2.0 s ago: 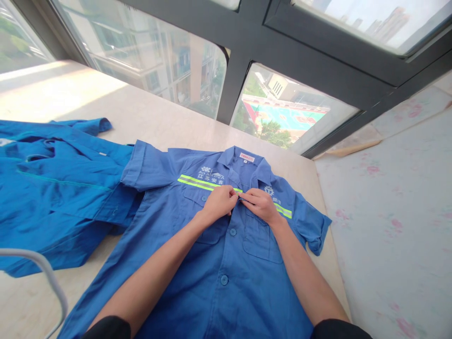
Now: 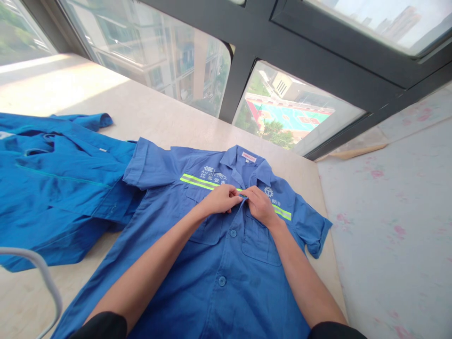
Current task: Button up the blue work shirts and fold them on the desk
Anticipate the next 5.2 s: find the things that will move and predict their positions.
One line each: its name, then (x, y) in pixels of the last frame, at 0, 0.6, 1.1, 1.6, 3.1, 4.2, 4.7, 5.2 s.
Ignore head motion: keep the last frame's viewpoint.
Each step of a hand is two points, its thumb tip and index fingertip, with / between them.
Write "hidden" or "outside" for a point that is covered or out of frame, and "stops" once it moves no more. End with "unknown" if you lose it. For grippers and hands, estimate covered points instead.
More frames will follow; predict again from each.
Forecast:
right hand: (248, 197)/(236, 194) (247, 197)/(236, 194) (246, 197)/(238, 194) (245, 198)/(240, 195) (243, 196)/(239, 198) (244, 199)/(240, 198) (244, 199)/(249, 185) (245, 198)/(246, 201)

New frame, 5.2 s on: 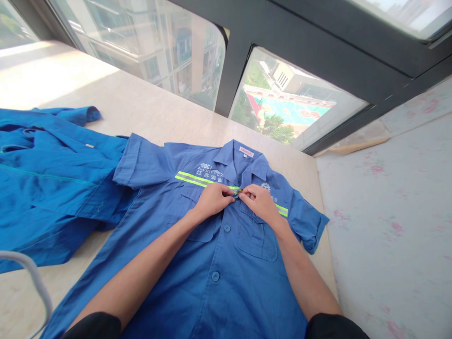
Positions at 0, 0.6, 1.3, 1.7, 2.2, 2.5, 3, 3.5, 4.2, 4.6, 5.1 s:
left hand: (233, 199)/(234, 203) (233, 199)/(228, 205) (238, 198)/(233, 204) (232, 198)/(231, 205) (233, 196)/(231, 204) (236, 195)/(234, 198) (231, 189)/(231, 194) (236, 195)/(233, 199) (234, 192)/(231, 197) (238, 192)/(232, 195) (234, 190)/(228, 199)

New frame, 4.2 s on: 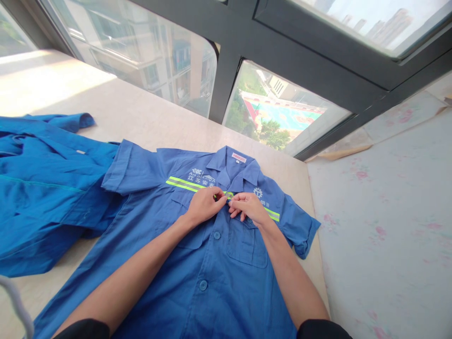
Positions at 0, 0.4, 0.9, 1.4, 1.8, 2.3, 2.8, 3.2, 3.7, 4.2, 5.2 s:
blue short-sleeved work shirt with neon stripe: (207, 263) (207, 263) (207, 264) (206, 263) (207, 263) (208, 260) (211, 253) (209, 250) (202, 249) (192, 242) (190, 243)
left hand: (225, 197)/(223, 202) (229, 198)/(223, 201) (225, 196)/(219, 205) (225, 193)/(221, 201) (224, 198)/(224, 192) (222, 194)/(228, 179) (227, 195)/(227, 182) (221, 189)/(215, 173) (208, 183)/(200, 168) (197, 185)/(188, 169) (195, 182)/(189, 166)
right hand: (228, 204)/(229, 206) (226, 205)/(226, 206) (227, 206)/(227, 209) (227, 202)/(230, 205) (233, 196)/(234, 200) (256, 184)/(257, 187) (247, 186)/(245, 179) (256, 194)/(256, 183) (281, 217)/(287, 207) (300, 227)/(307, 218) (303, 235)/(310, 231)

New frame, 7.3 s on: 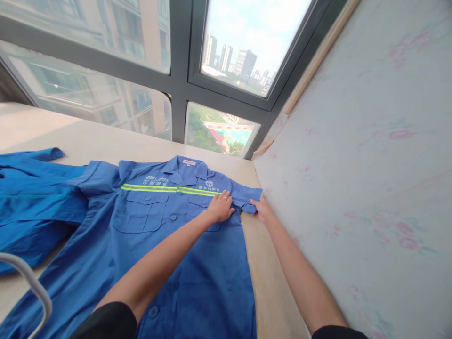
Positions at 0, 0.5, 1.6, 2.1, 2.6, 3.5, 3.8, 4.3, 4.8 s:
blue short-sleeved work shirt with neon stripe: (168, 242) (168, 244) (180, 252) (190, 249) (193, 239) (196, 243) (197, 244) stops
left hand: (234, 208)/(235, 200) (236, 201)/(234, 188) (236, 213)/(237, 205) (115, 191)/(117, 179) (123, 180)/(113, 182) (161, 210)/(159, 193) (161, 216)/(159, 200) (153, 217)/(148, 201) (141, 228)/(148, 228)
right hand: (249, 200)/(251, 197) (244, 191)/(244, 191) (225, 231)/(223, 216) (230, 227)/(231, 215) (159, 206)/(160, 193) (186, 192)/(186, 184) (165, 201)/(162, 194) (165, 200)/(169, 188) (172, 194)/(171, 190)

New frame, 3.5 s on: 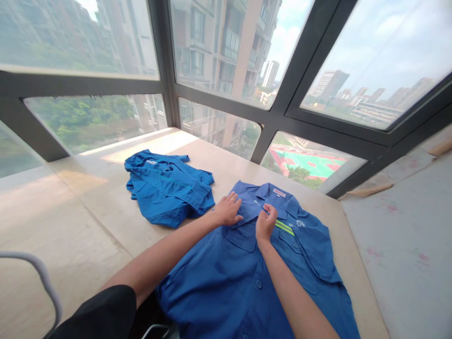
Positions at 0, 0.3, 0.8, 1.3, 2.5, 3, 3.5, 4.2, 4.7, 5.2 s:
left hand: (242, 219)/(241, 203) (241, 224)/(240, 209) (236, 222)/(232, 207) (227, 228)/(230, 230) (231, 218)/(230, 209) (228, 219)/(225, 205) (229, 217)/(223, 203) (227, 229)/(221, 213) (228, 227)/(222, 211) (230, 222)/(224, 207)
right hand: (264, 211)/(265, 202) (245, 212)/(242, 205) (243, 210)/(246, 201) (249, 207)/(247, 203) (245, 210)/(242, 207) (228, 195)/(230, 187) (230, 189)/(235, 182) (239, 186)/(240, 182) (233, 203)/(232, 193) (286, 235)/(286, 225)

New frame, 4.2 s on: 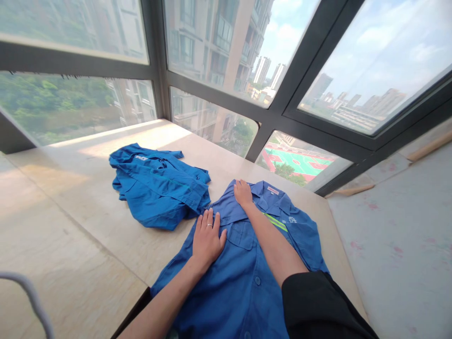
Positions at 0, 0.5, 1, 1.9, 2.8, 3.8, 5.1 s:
blue short-sleeved work shirt with neon stripe: (258, 265) (258, 263) (258, 263) (264, 245) (271, 254) (275, 266) (292, 268)
left hand: (225, 229)/(219, 213) (226, 227)/(219, 211) (228, 222)/(222, 207) (234, 210)/(227, 196) (261, 315)/(259, 278) outside (206, 258)/(222, 249)
right hand: (235, 185)/(236, 180) (232, 203)/(229, 193) (280, 233)/(280, 223) (285, 217)/(282, 211) (281, 329)/(276, 299) outside/(259, 326) (360, 304)/(346, 299)

